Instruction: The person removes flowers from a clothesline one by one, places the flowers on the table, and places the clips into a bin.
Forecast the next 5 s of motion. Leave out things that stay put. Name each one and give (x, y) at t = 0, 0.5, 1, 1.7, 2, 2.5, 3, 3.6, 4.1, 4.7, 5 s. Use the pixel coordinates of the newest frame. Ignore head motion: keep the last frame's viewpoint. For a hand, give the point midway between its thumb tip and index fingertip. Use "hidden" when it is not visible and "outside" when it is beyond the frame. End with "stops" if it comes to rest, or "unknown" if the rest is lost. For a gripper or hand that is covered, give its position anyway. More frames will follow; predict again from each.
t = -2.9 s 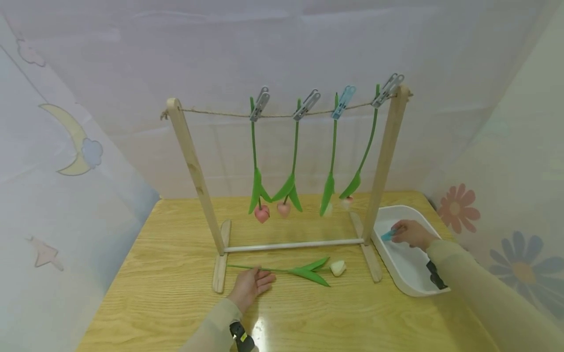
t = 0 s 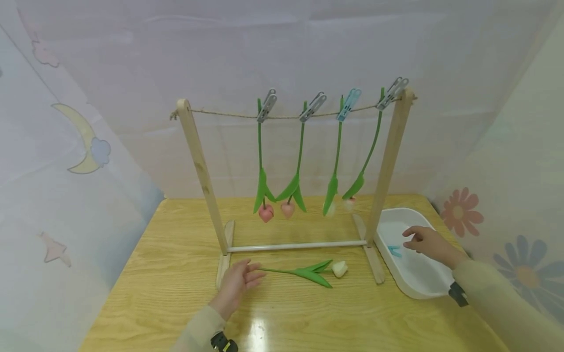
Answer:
left hand: (253, 263) (247, 249) (250, 232) (251, 215) (250, 208) (250, 198) (242, 184) (247, 168) (257, 152) (267, 149) (269, 147)
right hand: (410, 242) (406, 240) (397, 238) (386, 232) (382, 228) (372, 217) (361, 208) (349, 197) (335, 186) (324, 154) (318, 140)

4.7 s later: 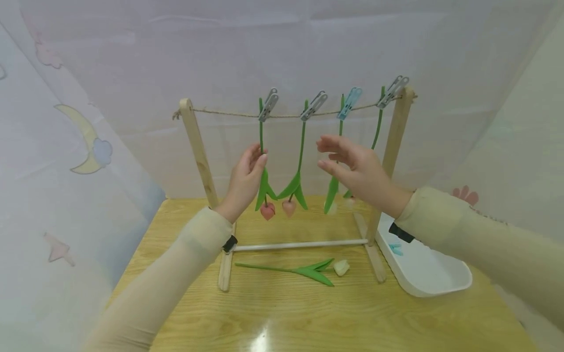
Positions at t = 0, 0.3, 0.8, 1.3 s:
right hand: (326, 152) (319, 139) (300, 117) (280, 96)

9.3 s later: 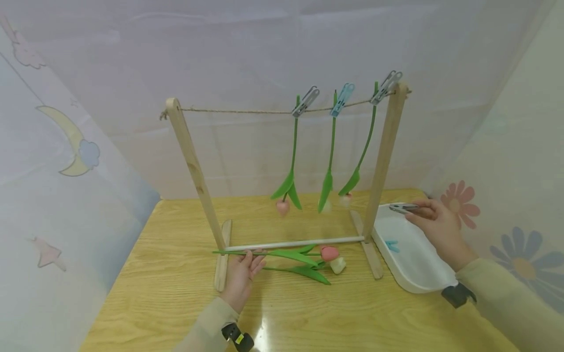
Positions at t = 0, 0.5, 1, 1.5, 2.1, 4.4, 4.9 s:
dark pink tulip: (276, 253) (278, 257) (283, 260) (284, 263) (286, 267) (289, 275) (289, 277)
gray clip: (404, 208) (406, 208) (402, 207) (400, 206) (401, 208) (391, 225) (389, 226)
left hand: (258, 252) (259, 254) (265, 258) (266, 262) (269, 265) (272, 273) (272, 277)
right hand: (416, 209) (417, 209) (411, 208) (409, 207) (410, 210) (403, 225) unknown

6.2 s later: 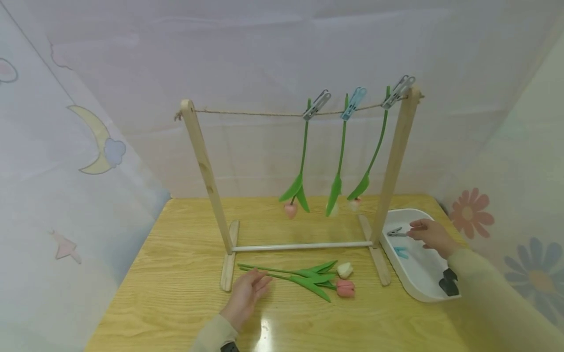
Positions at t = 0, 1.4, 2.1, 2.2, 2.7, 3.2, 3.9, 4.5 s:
left hand: (262, 273) (256, 238) (266, 216) (269, 212) (272, 204) (276, 195) (284, 183) (293, 175)
right hand: (417, 230) (400, 225) (393, 216) (391, 214) (382, 208) (378, 198) (372, 180) (366, 168)

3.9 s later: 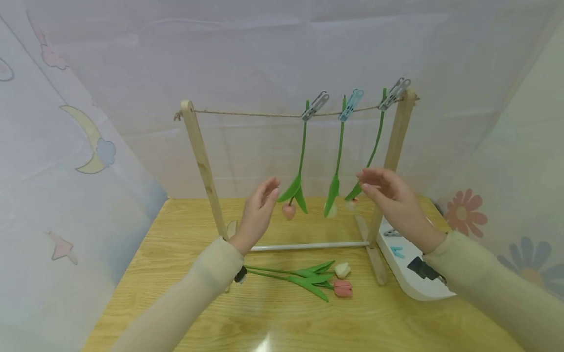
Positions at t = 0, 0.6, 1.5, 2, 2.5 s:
left hand: (283, 184) (292, 175) (297, 163) (305, 159) unknown
right hand: (369, 180) (363, 168) (352, 149) (345, 132) unknown

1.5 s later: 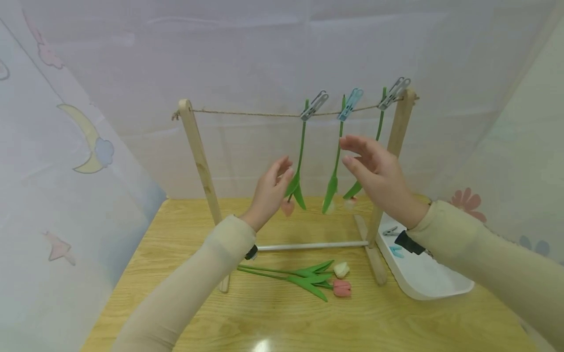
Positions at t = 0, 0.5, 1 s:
right hand: (351, 149) (344, 132) unknown

